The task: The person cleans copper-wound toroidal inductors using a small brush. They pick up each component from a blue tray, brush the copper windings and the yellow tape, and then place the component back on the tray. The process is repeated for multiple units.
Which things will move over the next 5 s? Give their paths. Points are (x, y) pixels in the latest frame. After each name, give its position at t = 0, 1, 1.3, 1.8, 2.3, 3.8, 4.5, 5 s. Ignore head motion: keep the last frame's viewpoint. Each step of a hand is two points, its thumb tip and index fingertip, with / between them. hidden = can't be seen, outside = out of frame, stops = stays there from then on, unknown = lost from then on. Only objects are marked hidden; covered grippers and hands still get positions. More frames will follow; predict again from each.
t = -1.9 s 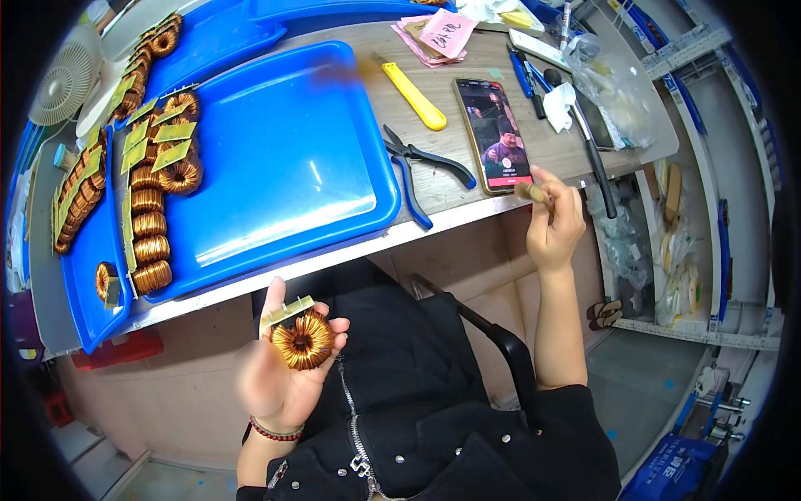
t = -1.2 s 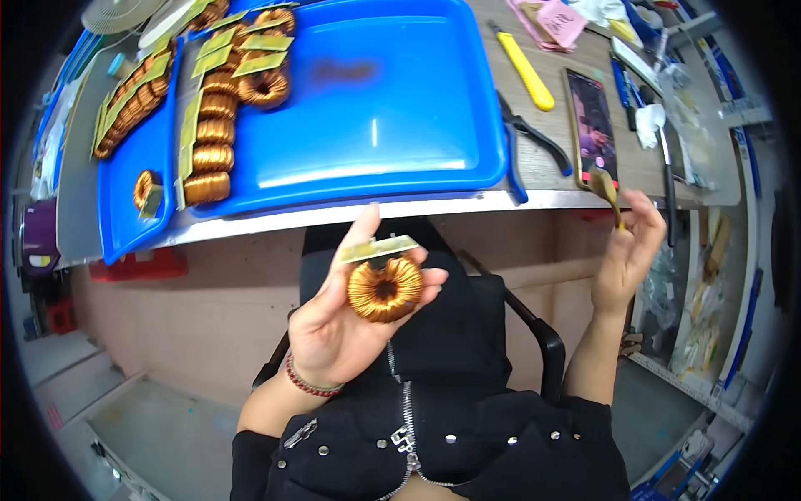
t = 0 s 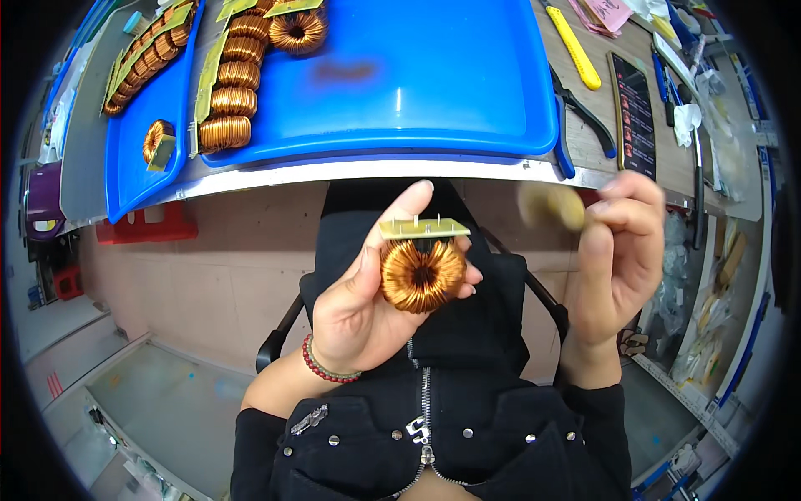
small yellow-handled brush: (578, 218) (486, 292) (562, 201) (528, 268) (545, 210) (479, 281) (499, 264) (515, 235)
copper toroidal inductor with yellow board: (423, 268) (426, 262) (416, 254) (396, 252) (397, 264) (394, 274) (381, 257) (375, 235)
left hand: (360, 236)/(416, 184) (364, 246)/(423, 178) (350, 220)/(419, 181) (337, 251)/(385, 168) (437, 267)/(306, 199) (440, 284)/(281, 230) (424, 282)/(305, 165) (358, 229)/(390, 186)
right hand: (565, 221)/(590, 191) (478, 292)/(504, 289) (562, 215)/(577, 211) (521, 277)/(540, 268) (549, 218)/(552, 222) (482, 280)/(493, 273) (499, 267)/(498, 258) (520, 242)/(529, 231)

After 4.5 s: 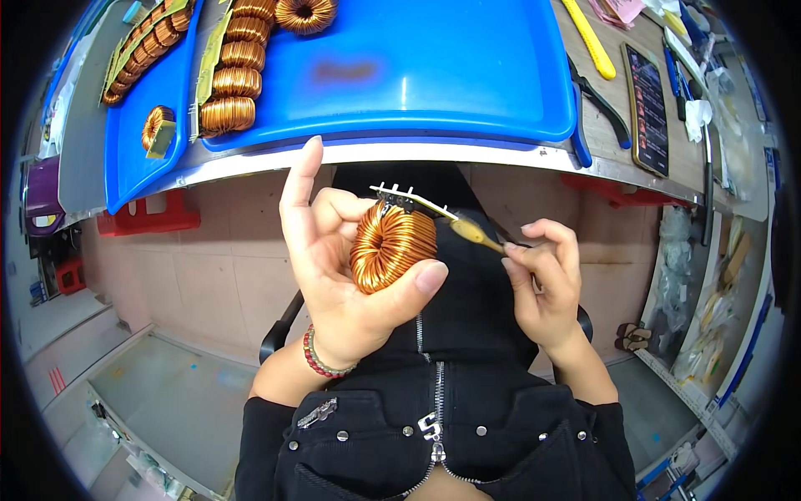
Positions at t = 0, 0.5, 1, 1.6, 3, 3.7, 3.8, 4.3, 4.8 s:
small yellow-handled brush: (513, 253) (534, 223) (546, 205) (366, 90) (296, 194) (493, 207) (500, 208) (497, 323) (550, 233)
copper toroidal inductor with yellow board: (394, 244) (387, 221) (395, 223) (350, 173) (291, 28) stops
copper toroidal inductor with yellow board: (158, 132) (158, 132) (158, 132) (158, 132) (153, 195) (360, 288) (368, 290) (414, 267) (400, 261)
left hand: (441, 270)/(313, 147) (371, 214)/(404, 170) (351, 182)/(412, 164) (323, 175)/(279, 94) (197, 238)/(130, 124) (295, 299)/(362, 177) (300, 293)/(373, 180) (359, 264)/(372, 176) (333, 225)/(411, 181)
right hand: (513, 257)/(512, 247) (537, 231)/(549, 219) (539, 218)/(551, 200) (333, 175)/(330, 117) (303, 199)/(312, 162) (492, 219)/(504, 211) (497, 225)/(514, 206) (410, 310)/(434, 238) (532, 249)/(556, 223)

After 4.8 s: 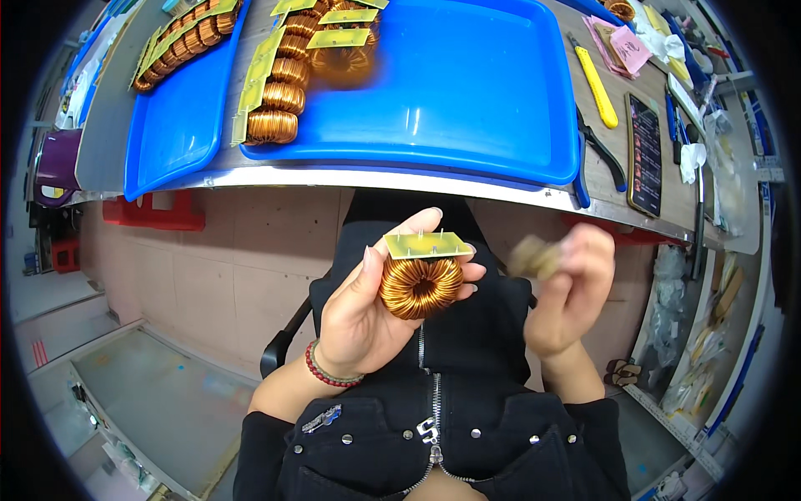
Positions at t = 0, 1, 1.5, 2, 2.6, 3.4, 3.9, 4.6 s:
small yellow-handled brush: (551, 262) (494, 268) (474, 265) (508, 244) (569, 223) (490, 337) (491, 299) (522, 256)
copper toroidal inductor with yellow board: (422, 278) (421, 278) (426, 282) (414, 278) (412, 281) (422, 274) (405, 253) (410, 263)
left hand: (366, 241)/(435, 210) (370, 235)/(436, 223) (381, 248)/(436, 231) (370, 242)/(430, 232) (366, 243)/(427, 221) (372, 235)/(433, 216) (346, 229)/(407, 192) (352, 234)/(404, 194)
right hand: (534, 274)/(556, 254) (444, 276)/(439, 234) (447, 268)/(443, 245) (492, 245)/(511, 243) (568, 225)/(580, 228) (470, 356)/(478, 340) (493, 286)/(497, 291) (512, 260)/(526, 250)

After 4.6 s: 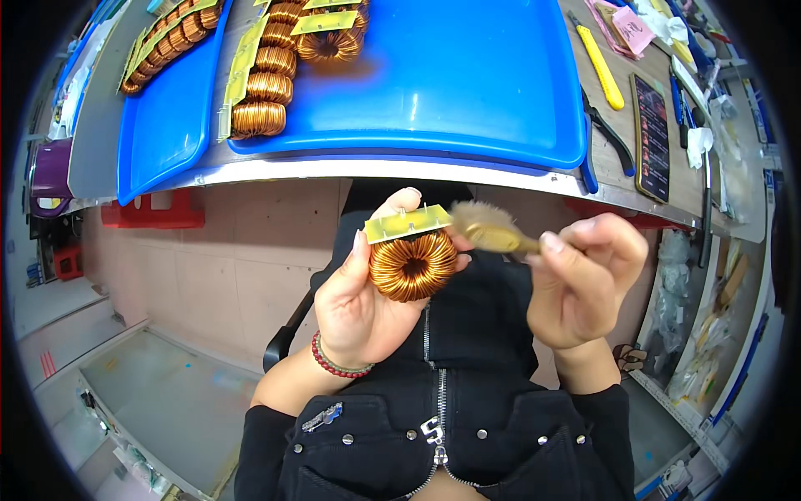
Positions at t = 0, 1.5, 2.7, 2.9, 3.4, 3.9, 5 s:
small yellow-handled brush: (532, 247) (495, 243) (494, 237) (510, 243) (534, 207) (551, 210) (495, 257)
copper toroidal inductor with yellow board: (412, 257) (401, 233) (392, 239) (384, 246) (398, 261) (401, 258) (396, 273)
left hand: (349, 227)/(403, 182) (342, 210)/(397, 172) (346, 222)/(387, 180) (324, 222)/(380, 187) (339, 235)/(396, 197) (339, 239)/(398, 190) (345, 240)/(393, 198)
right hand: (521, 251)/(537, 241) (499, 252)/(505, 243) (498, 251)/(506, 242) (510, 247)/(520, 236) (526, 208)/(527, 202) (547, 218)/(559, 212) (495, 262)/(506, 254)

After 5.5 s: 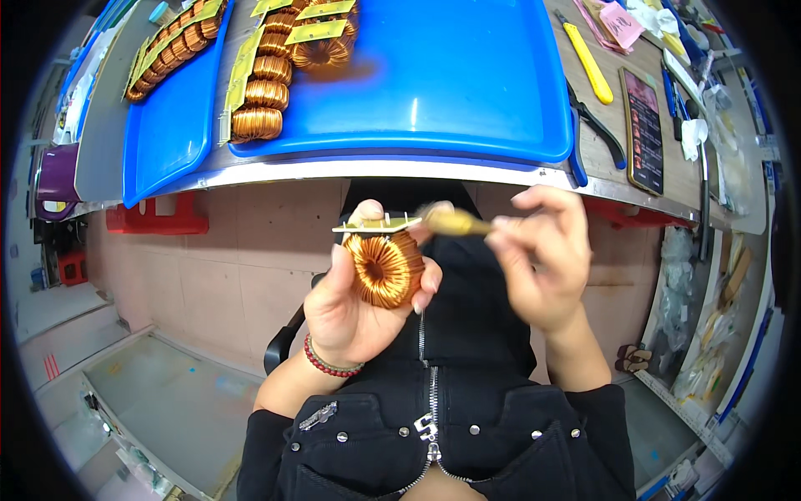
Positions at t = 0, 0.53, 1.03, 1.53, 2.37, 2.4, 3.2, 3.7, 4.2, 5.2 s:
small yellow-handled brush: (491, 229) (555, 228) (475, 298) (509, 330) (510, 249) (516, 246) (536, 237) (528, 211) (408, 162) (366, 91)
copper toroidal inductor with yellow board: (382, 263) (400, 249) (402, 253) (395, 264) (397, 264) (388, 260) (395, 246) (386, 238) (350, 206) (331, 77)
left hand: (327, 240)/(379, 205) (427, 290)/(366, 178) (432, 265)/(326, 193) (428, 276)/(314, 221) (438, 291)/(317, 178) (432, 287)/(314, 178) (367, 230)/(414, 194) (351, 199)/(402, 187) (304, 200)/(324, 141) (235, 20)/outside
right hand: (495, 236)/(504, 224) (550, 238)/(563, 231) (497, 275)/(499, 272) (491, 331)/(500, 323) (505, 259)/(514, 253) (511, 248)/(519, 243) (533, 242)/(545, 233) (534, 224)/(537, 214) (371, 233)/(382, 189) (353, 102)/(352, 42)

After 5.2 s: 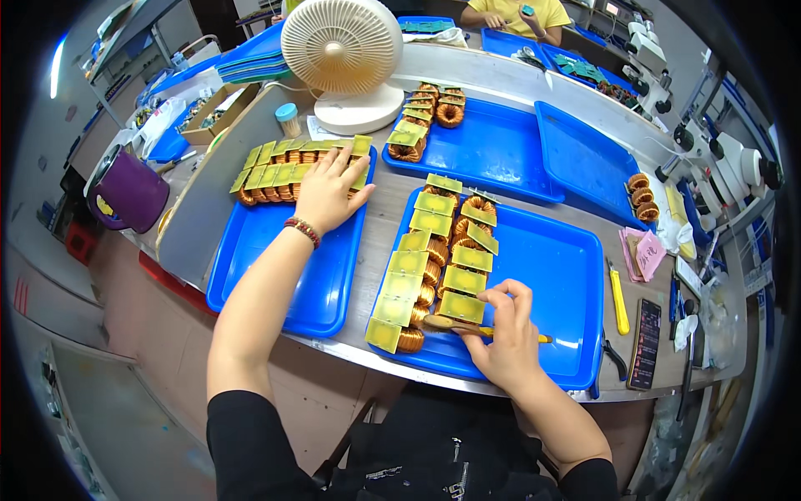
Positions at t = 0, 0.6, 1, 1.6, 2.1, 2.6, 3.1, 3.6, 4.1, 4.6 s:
small yellow-handled brush: (482, 331) (481, 334) (478, 335) (477, 334) (530, 369) (518, 426) (518, 483) (526, 478) (505, 489) (534, 469)
copper toroidal inductor with yellow board: (354, 178) (348, 190) (347, 187) (317, 280) (316, 320) (462, 463) (482, 467) (494, 456) stops
left hand: (367, 187)/(366, 156) (365, 208)/(359, 171) (359, 205)/(357, 166) (331, 306)/(320, 259) (351, 344)/(316, 287) (470, 473)/(454, 406) (481, 481)/(493, 404) (485, 460)/(477, 413) (506, 479)/(484, 402) (476, 457)/(480, 410)
right hand: (465, 330)/(485, 294) (460, 333)/(479, 303) (460, 335)/(472, 305) (453, 336)/(469, 305) (515, 374)/(544, 345) (520, 430)/(527, 432) (471, 495)/(502, 442) (481, 475)/(514, 440) (486, 467)/(502, 460) (486, 474)/(517, 432)

